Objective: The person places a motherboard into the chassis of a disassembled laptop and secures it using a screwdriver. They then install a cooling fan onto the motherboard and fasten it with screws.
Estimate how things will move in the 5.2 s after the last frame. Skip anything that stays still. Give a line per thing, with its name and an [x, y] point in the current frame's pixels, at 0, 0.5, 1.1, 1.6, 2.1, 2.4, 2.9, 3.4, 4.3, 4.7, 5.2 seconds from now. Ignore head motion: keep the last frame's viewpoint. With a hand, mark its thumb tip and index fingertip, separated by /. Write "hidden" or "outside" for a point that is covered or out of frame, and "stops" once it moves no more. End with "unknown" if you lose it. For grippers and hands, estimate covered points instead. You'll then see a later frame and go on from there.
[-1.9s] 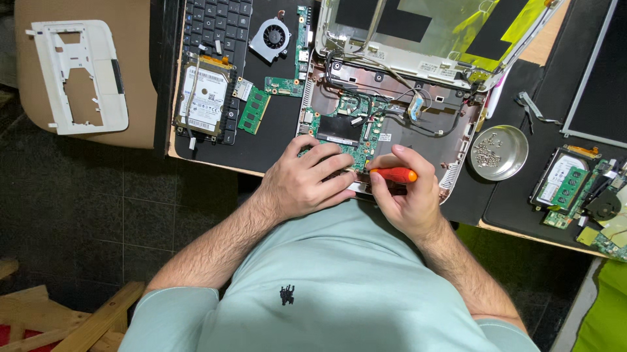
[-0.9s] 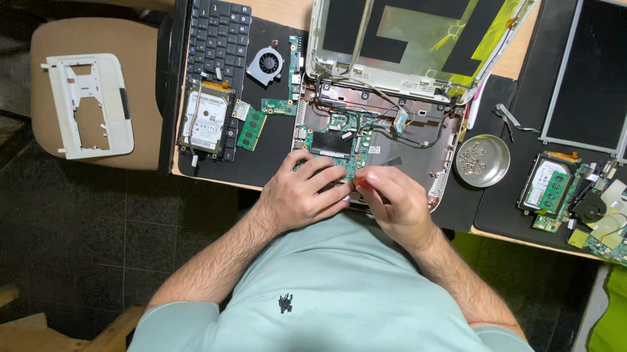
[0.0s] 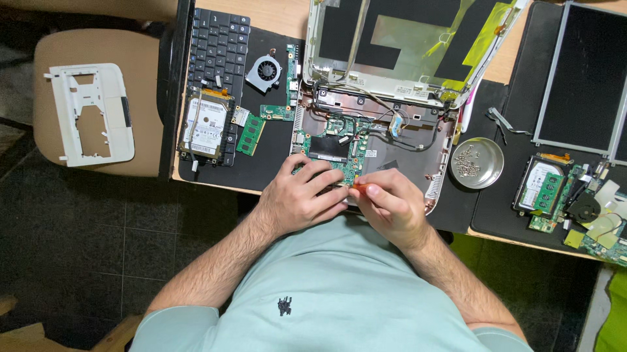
orange-red screwdriver: [361, 189] [359, 189] [359, 192] [359, 194] [362, 193] [362, 196] [354, 193] [361, 193] [355, 196] [354, 193] [417, 205]
left hand: [348, 202]/[344, 190] [348, 201]/[343, 192] [349, 200]/[344, 191] [350, 201]/[344, 192] [349, 201]/[346, 191] [349, 200]/[344, 190] [348, 200]/[342, 193] [348, 200]/[344, 191] [349, 200]/[343, 193] [350, 201]/[339, 194] [359, 200]/[359, 190]
right hand: [353, 188]/[362, 188] [351, 189]/[356, 189] [353, 190]/[354, 194] [354, 192]/[353, 197] [356, 192]/[360, 195] [352, 193]/[360, 197] [353, 192]/[350, 196] [355, 192]/[355, 195] [350, 198]/[345, 204] [350, 195]/[343, 197] [396, 203]/[429, 206]

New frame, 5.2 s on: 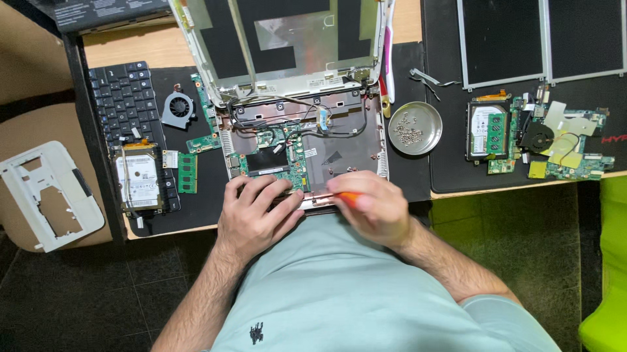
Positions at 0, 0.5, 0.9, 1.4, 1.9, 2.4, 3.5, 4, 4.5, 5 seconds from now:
orange-red screwdriver: [346, 198] [448, 123] [438, 119] [443, 118] [453, 118] [400, 136] [300, 173] [289, 185] [294, 181] [271, 190]
left hand: [302, 206]/[300, 196] [300, 207]/[301, 196] [300, 207]/[300, 195] [300, 207]/[300, 194] [303, 205]/[297, 196] [286, 207]/[283, 195] [266, 187]/[262, 187] [268, 185]/[263, 187] [273, 190]/[261, 183] [250, 221]/[230, 211]
right hand: [333, 199]/[348, 198] [430, 124]/[478, 122] [420, 121]/[462, 116] [423, 121]/[468, 115] [437, 119]/[481, 116] [375, 142]/[433, 118] [289, 183]/[320, 159] [279, 196]/[306, 175] [282, 191]/[310, 168] [265, 199]/[282, 177]

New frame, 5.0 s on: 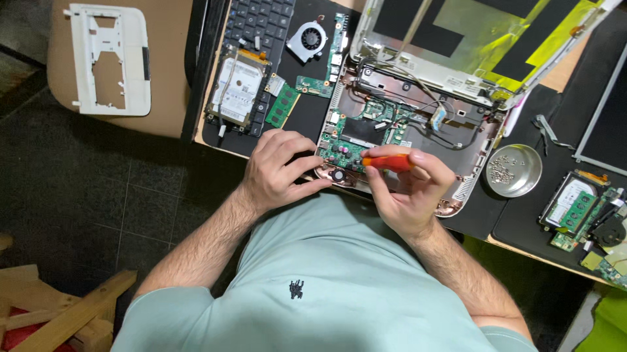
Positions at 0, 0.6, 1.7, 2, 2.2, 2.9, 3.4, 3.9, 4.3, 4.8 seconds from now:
orange-red screwdriver: [386, 162] [347, 165] [332, 163] [328, 161] [327, 166] [329, 165] [330, 165] [333, 164] [326, 161] [331, 164]
right hand: [368, 168]/[414, 156] [335, 168]/[361, 156] [328, 163]/[336, 157] [328, 166]/[325, 159] stops

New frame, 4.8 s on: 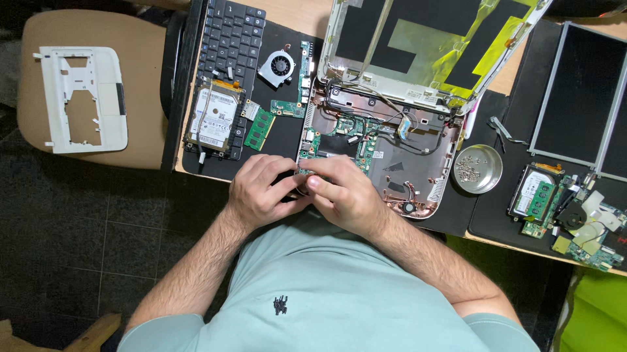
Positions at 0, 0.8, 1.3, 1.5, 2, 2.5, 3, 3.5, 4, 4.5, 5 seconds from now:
orange-red screwdriver: [309, 180] [308, 175] [308, 177] [307, 177] [426, 189] [433, 183] [427, 189] [427, 188] [432, 185] [549, 183] [539, 175]
left hand: [316, 192]/[304, 177] [318, 195]/[306, 178] [315, 192]/[304, 178] [315, 192]/[305, 178] [321, 177]/[317, 169] [366, 180]/[350, 132] [362, 190]/[350, 137] [364, 187]/[349, 132] [363, 188]/[351, 136] [362, 188]/[355, 139] [364, 189]/[355, 142]
right hand: [308, 182]/[302, 179] [307, 179]/[301, 174] [310, 180]/[302, 177] [309, 179]/[302, 176] [407, 192]/[457, 180] [419, 186]/[460, 164] [415, 193]/[451, 170] [415, 192]/[450, 171] [421, 189]/[461, 166] [548, 181]/[589, 184] [518, 172]/[579, 176]

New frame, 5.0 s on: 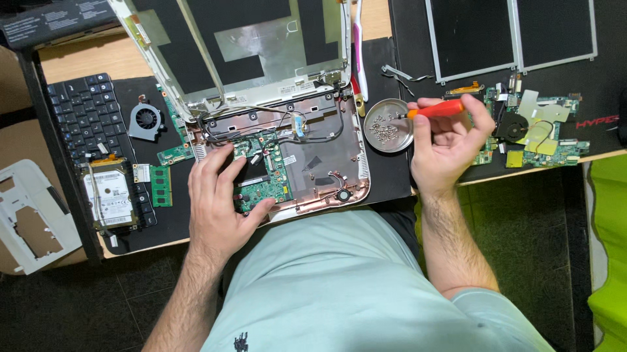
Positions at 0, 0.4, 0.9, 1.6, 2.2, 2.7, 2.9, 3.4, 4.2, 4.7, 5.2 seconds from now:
orange-red screwdriver: [435, 110] [422, 110] [427, 110] [426, 111] [428, 115] [422, 122] [351, 140] [296, 159] stops
left hand: [276, 199]/[244, 159] [275, 197]/[245, 160] [274, 196]/[245, 161] [273, 195]/[245, 161] [272, 195]/[245, 162] [267, 198]/[240, 165] [258, 194]/[233, 169] [253, 182]/[250, 171] [252, 186]/[247, 184] [256, 188]/[249, 188] [258, 188]/[253, 188]
right hand: [419, 114]/[469, 95] [406, 115]/[448, 98] [414, 113]/[461, 98] [413, 111]/[457, 95] [414, 114]/[460, 102] [409, 122]/[450, 112] [335, 150]/[381, 115] [292, 166]/[317, 130] [293, 164]/[323, 129] [287, 169]/[318, 140] [288, 169]/[321, 137]

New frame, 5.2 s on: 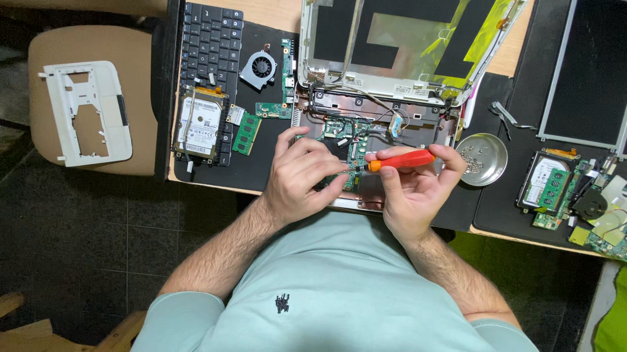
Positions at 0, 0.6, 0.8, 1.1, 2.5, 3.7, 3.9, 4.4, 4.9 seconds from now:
orange-red screwdriver: [398, 161] [398, 160] [398, 160] [398, 161] [346, 110] [340, 111] [333, 113] [325, 111] [329, 104]
left hand: [351, 172]/[347, 169] [347, 169]/[347, 169] [347, 170]/[347, 165] [346, 170]/[346, 167] [344, 168]/[325, 134] stops
right hand: [386, 164]/[435, 147] [382, 165]/[436, 143] [381, 167]/[436, 144] [382, 167]/[438, 144] [337, 117]/[357, 92] [333, 116]/[346, 95] [328, 117]/[336, 101] [325, 111]/[314, 93] [326, 108]/[323, 89]

